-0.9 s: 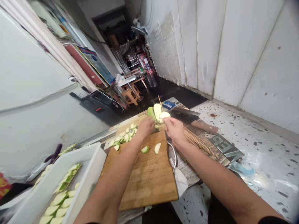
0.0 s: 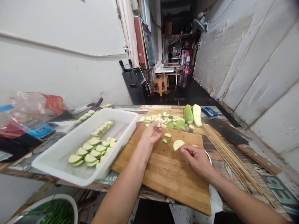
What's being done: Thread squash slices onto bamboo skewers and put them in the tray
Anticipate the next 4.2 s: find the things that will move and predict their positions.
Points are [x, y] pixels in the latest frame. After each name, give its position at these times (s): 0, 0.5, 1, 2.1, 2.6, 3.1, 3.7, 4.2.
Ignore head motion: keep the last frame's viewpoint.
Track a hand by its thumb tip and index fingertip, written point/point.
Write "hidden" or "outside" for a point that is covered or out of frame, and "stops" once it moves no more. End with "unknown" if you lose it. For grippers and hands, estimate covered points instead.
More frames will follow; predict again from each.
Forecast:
bamboo skewer: [180, 147] [181, 147] [180, 148] [179, 146] [163, 138] [165, 138] [165, 136] [166, 135]
half-moon squash slice: [178, 144] [179, 144] [178, 145] [177, 144] [166, 143] [168, 143] [169, 142] [170, 141]
right hand: [182, 150]/[179, 154] [183, 148]/[179, 151] [182, 149]/[179, 152] [181, 148]/[177, 151] [171, 147]/[169, 155] [172, 147]/[169, 153] [173, 148]/[170, 154] [173, 145]/[171, 152]

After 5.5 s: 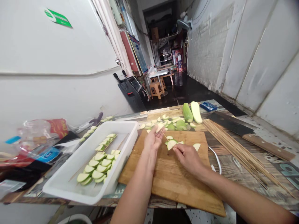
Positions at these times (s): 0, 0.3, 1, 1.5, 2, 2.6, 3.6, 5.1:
bamboo skewer: [167, 139] [168, 140] [168, 139] [170, 140] [169, 138] [169, 139] [207, 114] [170, 143]
half-moon squash slice: [171, 144] [171, 143] [172, 142] [172, 142] [172, 141] [172, 142] [208, 117] [173, 144]
half-moon squash slice: [159, 127] [159, 127] [160, 127] [162, 127] [161, 127] [163, 131] [207, 110] [166, 138]
half-moon squash slice: [197, 147] [197, 147] [197, 147] [197, 147] [197, 147] [197, 147] [197, 147] [155, 126]
left hand: [157, 126]/[158, 125] [157, 126]/[158, 125] [158, 126]/[158, 125] [160, 126]/[160, 125] [159, 126]/[161, 125] [161, 126]/[163, 125] [174, 134]/[172, 129] [154, 125]/[153, 124]
right hand: [176, 148]/[173, 155] [174, 146]/[172, 152] [174, 145]/[172, 150] [176, 145]/[176, 154] [175, 145]/[173, 150] [176, 146]/[173, 152] [207, 121]/[203, 122] [177, 149]/[175, 155]

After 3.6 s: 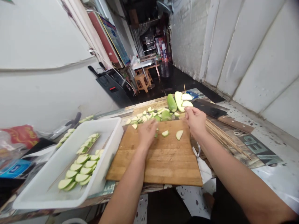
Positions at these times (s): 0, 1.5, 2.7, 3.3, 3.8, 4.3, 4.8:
bamboo skewer: [186, 101] [155, 133] [155, 133] [154, 134] [155, 134] [155, 132] [156, 130]
half-moon squash slice: [187, 105] [157, 134] [158, 134] [157, 136] [157, 136] [158, 134] [159, 133]
half-moon squash slice: [186, 97] [151, 130] [151, 129] [150, 130] [151, 130] [152, 130] [152, 127]
half-moon squash slice: [179, 134] [140, 119] [142, 119] [142, 121] [143, 121] [144, 121] [147, 121]
left hand: [158, 124]/[156, 120] [138, 119]/[137, 118] [140, 118]/[140, 118] [140, 118]/[142, 117] [142, 118]/[145, 117] [143, 118]/[146, 117] [147, 117]/[150, 117]
right hand: [187, 108]/[184, 109] [161, 138]/[160, 143] [161, 137]/[160, 142] [160, 138]/[159, 143] [161, 138]/[160, 145] [161, 137]/[161, 143] [162, 135]/[162, 142]

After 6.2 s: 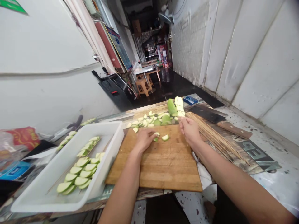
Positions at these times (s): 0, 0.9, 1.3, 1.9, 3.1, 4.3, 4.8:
bamboo skewer: [180, 110] [178, 112] [176, 114] [156, 130] [154, 135] stops
half-moon squash slice: [181, 114] [179, 116] [177, 118] [159, 133] [158, 137] stops
half-moon squash slice: [180, 109] [178, 110] [175, 112] [153, 127] [152, 133] stops
half-moon squash slice: [179, 103] [177, 105] [174, 107] [148, 122] [146, 128] stops
half-moon squash slice: hidden hidden [155, 114] [134, 123] [139, 121] stops
left hand: [156, 133]/[156, 133] [161, 119]/[160, 119] [154, 115]/[155, 117] [140, 126]/[138, 123] [137, 122]/[136, 122] stops
right hand: [181, 118]/[178, 120] [179, 120]/[177, 122] [177, 122]/[174, 125] [163, 136]/[162, 142] [162, 141]/[159, 145] stops

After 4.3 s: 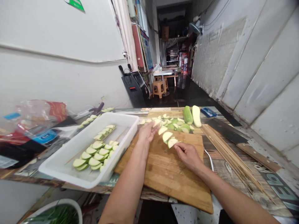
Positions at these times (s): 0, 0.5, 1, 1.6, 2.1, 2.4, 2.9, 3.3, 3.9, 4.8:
bamboo skewer: [170, 139] [170, 139] [171, 139] [170, 139] [171, 138] [171, 138] [173, 134] stops
half-moon squash slice: [167, 136] [167, 136] [168, 135] [168, 135] [168, 135] [169, 135] [171, 130] stops
half-moon squash slice: [163, 130] [163, 130] [164, 130] [164, 129] [164, 129] [165, 129] [167, 124] stops
half-moon squash slice: [156, 123] [157, 123] [158, 123] [160, 124] [161, 124] [162, 124] [165, 120] stops
left hand: [155, 122]/[154, 122] [155, 122]/[155, 122] [157, 122]/[156, 122] [158, 123]/[158, 122] [160, 123]/[159, 123] [161, 124]/[159, 123] [164, 120]/[167, 120] [166, 123]/[168, 123] [167, 125]/[168, 125] [171, 123]/[173, 124]
right hand: [176, 146]/[173, 151] [177, 147]/[173, 150] [177, 146]/[174, 151] [177, 146]/[174, 151] [177, 145]/[174, 149] [177, 145]/[174, 149] [178, 141]/[174, 144] [177, 143]/[173, 145] stops

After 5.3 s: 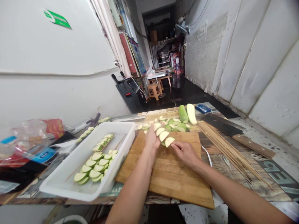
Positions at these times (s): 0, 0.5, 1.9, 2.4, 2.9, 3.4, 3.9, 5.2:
bamboo skewer: [167, 139] [167, 139] [171, 143] [116, 138] [96, 148] [103, 149] hidden hidden
half-moon squash slice: [170, 142] [170, 142] [172, 145] [119, 137] [98, 145] [88, 158] [92, 158] hidden
half-moon squash slice: [164, 136] [164, 136] [169, 142] [109, 140] [91, 152] [83, 164] [89, 163] hidden
half-moon squash slice: [160, 131] [161, 131] [168, 140] [99, 143] [85, 158] [79, 170] [85, 168] hidden
half-moon squash slice: [157, 126] [158, 127] [167, 138] [89, 147] [78, 165] [73, 177] [80, 175] hidden
left hand: [154, 123]/[158, 122] [155, 124]/[159, 123] [146, 138]/[147, 132] [145, 163]/[149, 156] [147, 165]/[151, 162] [147, 166]/[151, 163] [148, 167]/[152, 163] [178, 139]/[175, 136]
right hand: [173, 145]/[169, 149] [173, 145]/[170, 149] [174, 143]/[172, 148] [124, 136]/[129, 138] [101, 142]/[104, 144] [109, 141]/[106, 142] [100, 154]/[96, 156] [222, 137]/[222, 137]

